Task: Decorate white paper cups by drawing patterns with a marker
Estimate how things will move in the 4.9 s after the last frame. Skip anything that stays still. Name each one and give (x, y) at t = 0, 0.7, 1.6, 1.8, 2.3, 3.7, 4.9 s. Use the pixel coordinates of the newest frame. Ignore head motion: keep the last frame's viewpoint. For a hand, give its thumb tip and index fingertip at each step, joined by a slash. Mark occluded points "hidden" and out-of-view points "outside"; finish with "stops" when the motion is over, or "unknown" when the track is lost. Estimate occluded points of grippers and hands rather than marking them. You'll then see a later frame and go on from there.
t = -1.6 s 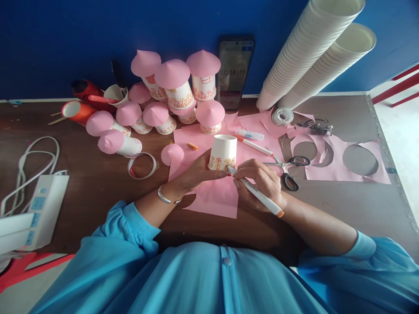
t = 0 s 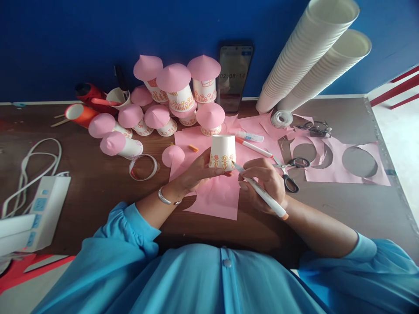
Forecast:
right hand: (242, 181)/(241, 177) (237, 181)/(234, 180) (234, 188)/(234, 179) (235, 190)/(235, 182) (239, 184)/(237, 182) (243, 179)/(244, 181) (244, 183)/(243, 178)

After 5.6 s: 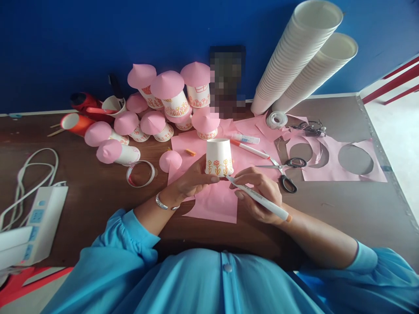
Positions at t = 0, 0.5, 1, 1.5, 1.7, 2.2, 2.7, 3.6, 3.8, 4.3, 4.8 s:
white paper cup with drawn flowers: (219, 158) (218, 158) (219, 152) (211, 149) (213, 150) (218, 152) (212, 159) stops
white marker with orange end: (259, 199) (261, 203) (293, 208) (278, 187) (277, 178) (264, 165) (263, 167) (321, 233) hidden (274, 221) (269, 226)
orange marker cap: (190, 152) (190, 152) (190, 152) (190, 152) hidden hidden hidden (190, 152) (199, 178) (217, 191) (224, 197)
left hand: (220, 180)/(225, 160) (220, 180)/(223, 161) (209, 167)/(219, 156) (211, 166)/(215, 154) (212, 169)/(215, 152) (222, 170)/(213, 147) (218, 172)/(204, 137) (192, 157)/(195, 156) (202, 181)/(204, 175) (218, 193)/(220, 190) (222, 198)/(225, 194)
right hand: (237, 192)/(235, 187) (236, 191)/(235, 189) (245, 191)/(244, 187) (242, 176)/(238, 166) (240, 170)/(240, 156) (252, 152)/(247, 147) (252, 153)/(247, 148) (254, 175)/(256, 171) (248, 185)/(249, 183) (230, 196)/(232, 191) (259, 200)/(255, 197)

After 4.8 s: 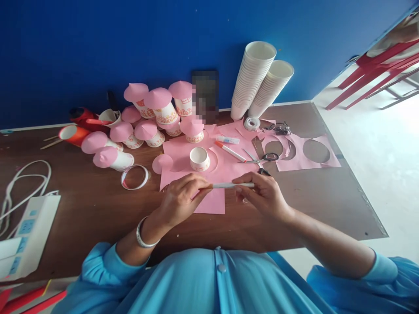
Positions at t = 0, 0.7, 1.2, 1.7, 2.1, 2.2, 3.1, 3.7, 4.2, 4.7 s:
white marker with orange end: (230, 185) (227, 151) (217, 145) stops
orange marker cap: (209, 186) (214, 143) stops
white marker with red end: (232, 152) (232, 152) (232, 140) (226, 196) (270, 153) (259, 153) (230, 140) (212, 151) (208, 149) (208, 171)
red marker cap: (219, 143) (219, 143) (222, 137) (203, 198) (176, 169) (178, 153) stops
left hand: (209, 188)/(210, 184) (198, 185)/(203, 182) (199, 186)/(205, 182) (209, 201)/(211, 194) (182, 171)/(184, 165) (183, 160)/(184, 158) (203, 167)/(206, 150) (206, 186)/(208, 163) (200, 182)/(205, 156) (203, 178)/(203, 152)
right hand: (237, 184)/(236, 184) (239, 151)/(237, 153) (243, 146)/(243, 146) (228, 203)/(223, 196) (273, 145)/(265, 150) (267, 144)/(258, 147) (221, 164)/(229, 142) (217, 169)/(218, 157) (224, 165)/(220, 157) (218, 183)/(214, 180)

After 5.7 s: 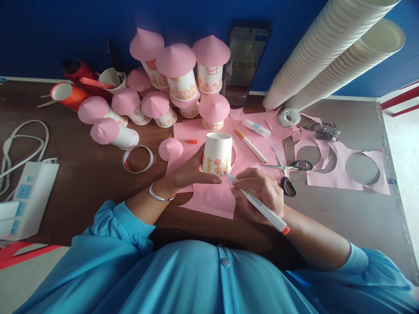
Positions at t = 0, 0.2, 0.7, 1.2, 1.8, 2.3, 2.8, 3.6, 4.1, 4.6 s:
left hand: (222, 182)/(225, 146) (222, 183)/(226, 150) (224, 183)/(227, 142) (225, 182)/(229, 145) (225, 184)/(229, 148) (224, 184)/(227, 156) (224, 186)/(227, 157) (225, 185)/(229, 148) stops

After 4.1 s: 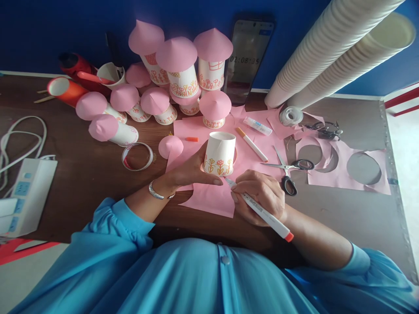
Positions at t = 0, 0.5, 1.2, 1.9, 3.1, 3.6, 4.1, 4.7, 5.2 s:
white marker with red end: (261, 211) (257, 208) (267, 208) (266, 204) (261, 209) (260, 208) (262, 207) (266, 203) (265, 202)
left hand: (225, 184)/(229, 142) (226, 186)/(229, 145) (217, 175)/(225, 148) (217, 174)/(228, 153) (222, 182)/(225, 156) (222, 182)/(225, 154) (222, 181)/(227, 150) (219, 170)/(229, 152) (218, 172)/(229, 152)
right hand: (235, 191)/(232, 193) (233, 188)/(230, 190) (241, 189)/(240, 189) (240, 183)/(241, 185) (236, 187)/(234, 188) (235, 187)/(233, 187) (237, 186)/(236, 187) (240, 182)/(240, 183) (238, 181)/(238, 183)

